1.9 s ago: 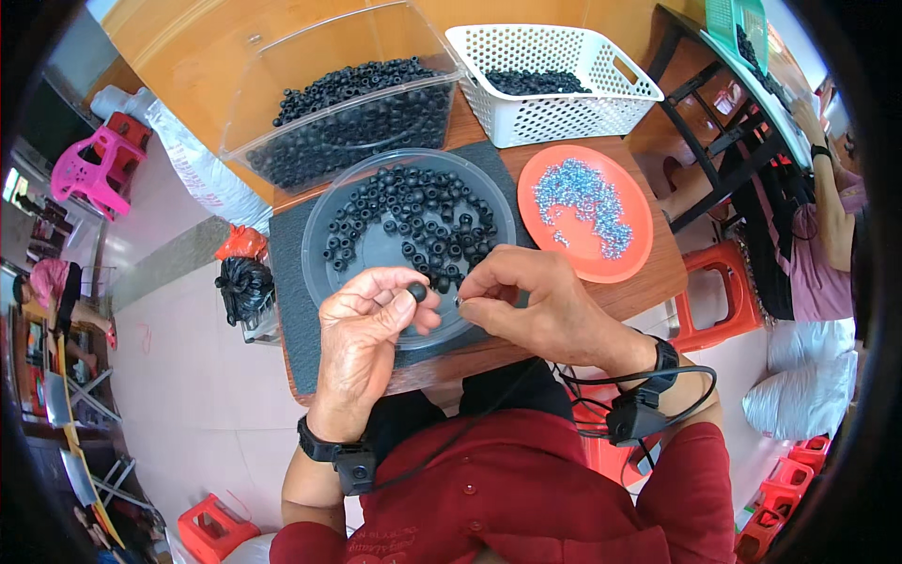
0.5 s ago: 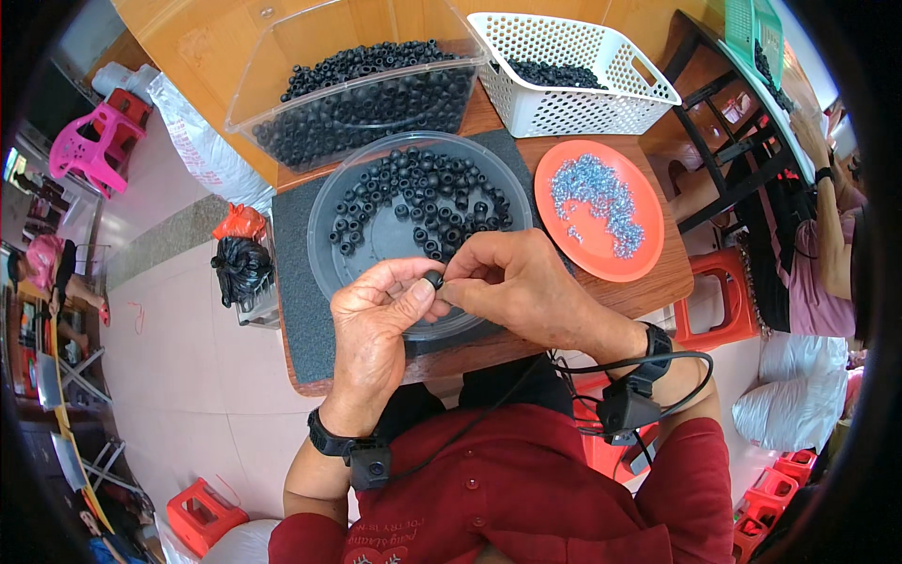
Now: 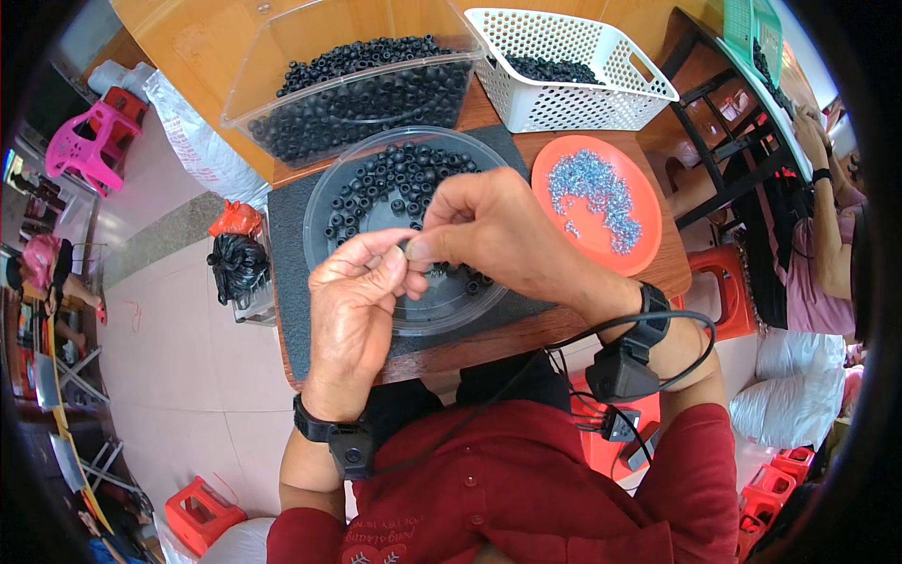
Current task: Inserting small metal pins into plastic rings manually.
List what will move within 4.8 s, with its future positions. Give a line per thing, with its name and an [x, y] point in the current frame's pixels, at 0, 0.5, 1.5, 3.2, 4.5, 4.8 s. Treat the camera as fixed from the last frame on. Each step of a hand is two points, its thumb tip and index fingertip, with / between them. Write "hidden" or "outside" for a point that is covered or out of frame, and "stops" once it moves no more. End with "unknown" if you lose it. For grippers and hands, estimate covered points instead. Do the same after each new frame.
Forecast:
black plastic ring: [406, 247] [364, 247] [356, 267] [359, 266] stops
left hand: [396, 250]/[410, 232] [355, 249]/[367, 234] [344, 273]/[358, 256] [347, 270]/[362, 255] stops
right hand: [424, 245]/[443, 243] [422, 250]/[438, 243] [441, 230]/[433, 228] [479, 257]/[472, 252] [447, 308]/[446, 298] [444, 305]/[440, 296]

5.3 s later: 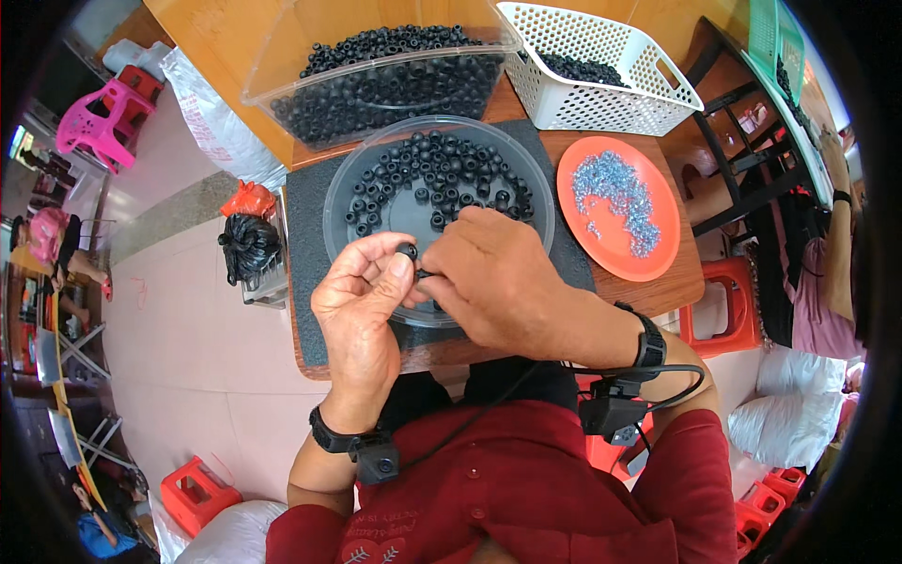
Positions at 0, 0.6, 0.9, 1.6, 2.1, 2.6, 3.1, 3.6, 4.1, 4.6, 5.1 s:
black plastic ring: [406, 251] [424, 251] [439, 266] [452, 272] [454, 273] [458, 276] [466, 274] [466, 261] [472, 265] [469, 268] [550, 154]
small black plastic insert: [424, 274] [443, 262] [449, 270] hidden hidden hidden hidden hidden hidden hidden hidden
left hand: [404, 257]/[406, 239] [416, 256]/[424, 236] [428, 269]/[439, 250] [437, 269]/[453, 259] [436, 270]/[456, 262] [446, 274]/[466, 263] [457, 267]/[474, 265] [454, 262]/[465, 262] [454, 257]/[474, 260] [462, 264]/[486, 283] [425, 263]/[422, 262]
right hand: [439, 288]/[447, 279] [461, 273]/[462, 262] [472, 272]/[469, 260] [476, 271]/[475, 261] [476, 274]/[476, 261] [473, 275]/[476, 264] [477, 275]/[481, 264] [478, 294]/[484, 252] [469, 287]/[479, 250] [470, 293]/[481, 269] [539, 177]/[542, 167]

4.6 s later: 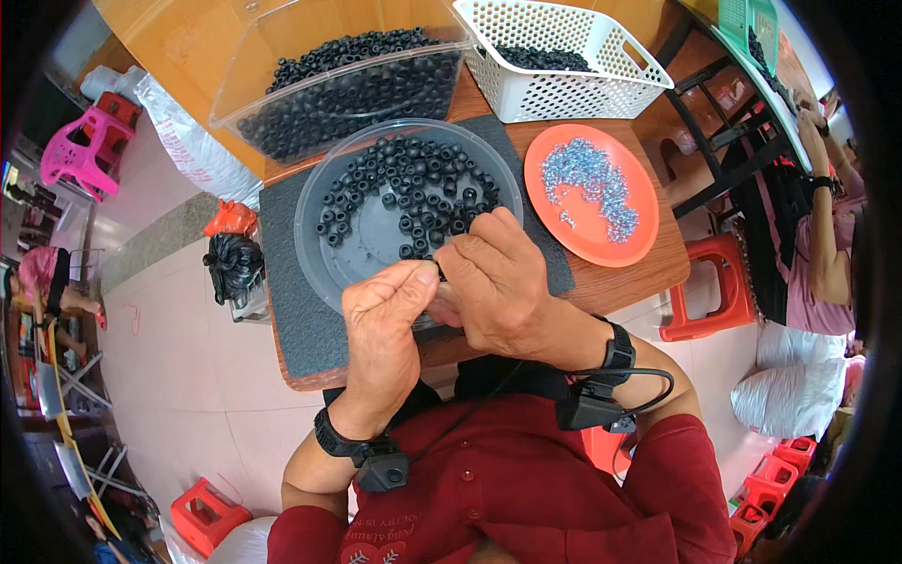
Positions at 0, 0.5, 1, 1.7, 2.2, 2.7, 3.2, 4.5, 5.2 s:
black plastic ring: [438, 269] [513, 147] [578, 16] hidden hidden hidden hidden hidden hidden
black plastic ring: hidden [413, 302] [409, 281] [393, 282] [390, 281] [355, 271] [353, 271] [363, 266] [361, 269]
left hand: [430, 266]/[457, 283] [397, 268]/[394, 266] [418, 295]/[395, 277] [392, 286]/[386, 266] [390, 287]/[384, 256] [355, 273]/[358, 258] [354, 274]/[357, 258] [363, 269]/[366, 253] [355, 269]/[360, 255]
right hand: [444, 294]/[451, 269] [502, 171]/[507, 161] [565, 24]/[581, 28] [503, 158]/[501, 144] [410, 291]/[410, 273] [435, 260]/[429, 259] [423, 279]/[419, 273] [403, 255]/[413, 244] [421, 271]/[422, 261]

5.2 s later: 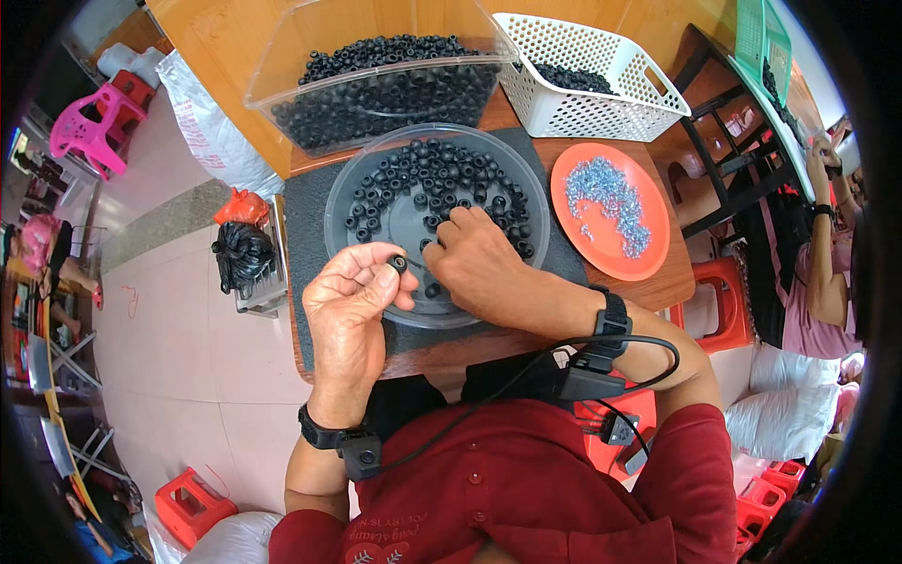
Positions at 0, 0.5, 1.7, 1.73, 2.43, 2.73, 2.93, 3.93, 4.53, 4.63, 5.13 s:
black plastic ring: [397, 264] [412, 264] [429, 272] [430, 272] [438, 271] [438, 265] [446, 260] [459, 270] [467, 270] [513, 214] [629, 61]
left hand: [390, 264]/[393, 251] [408, 267]/[411, 252] [430, 276]/[428, 257] [430, 276]/[429, 257] [436, 275]/[437, 256] [437, 270]/[436, 252] [442, 267]/[443, 250] [449, 267]/[463, 280] [454, 272]/[471, 282] [457, 287]/[471, 297] outside
right hand: [443, 273]/[446, 263] [438, 245]/[439, 245] [445, 273]/[452, 265] [445, 276]/[451, 266] [460, 269]/[459, 268] [462, 266]/[463, 256] [466, 272]/[465, 249] [467, 283]/[478, 260] [471, 285]/[487, 269] [490, 261]/[507, 240] [629, 64]/[632, 55]

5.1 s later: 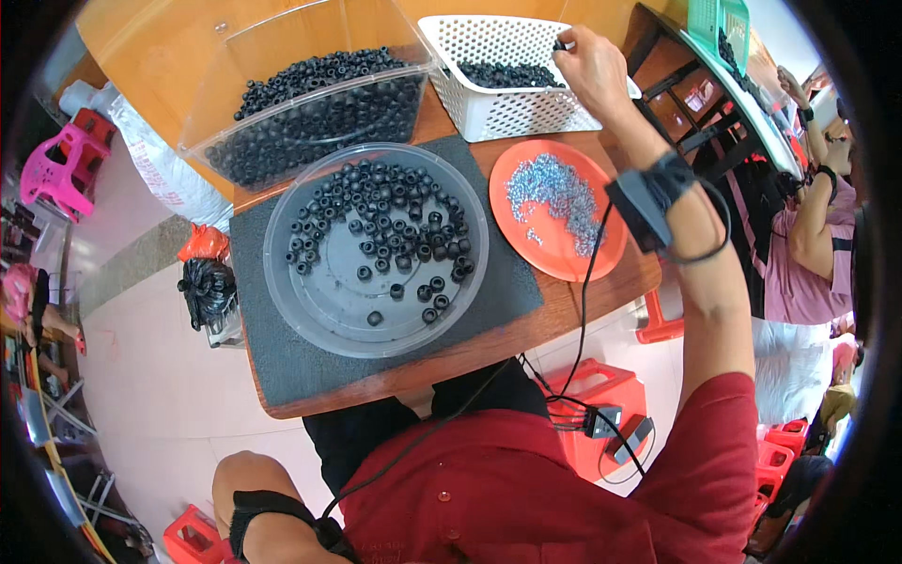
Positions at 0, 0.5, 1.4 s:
black plastic ring: [375, 317] [375, 320] [399, 307]
left hand: outside [378, 333]/[362, 312] [395, 315]/[398, 298]
right hand: [559, 50]/[563, 40] [516, 159]/[521, 153] [412, 313]/[414, 309]

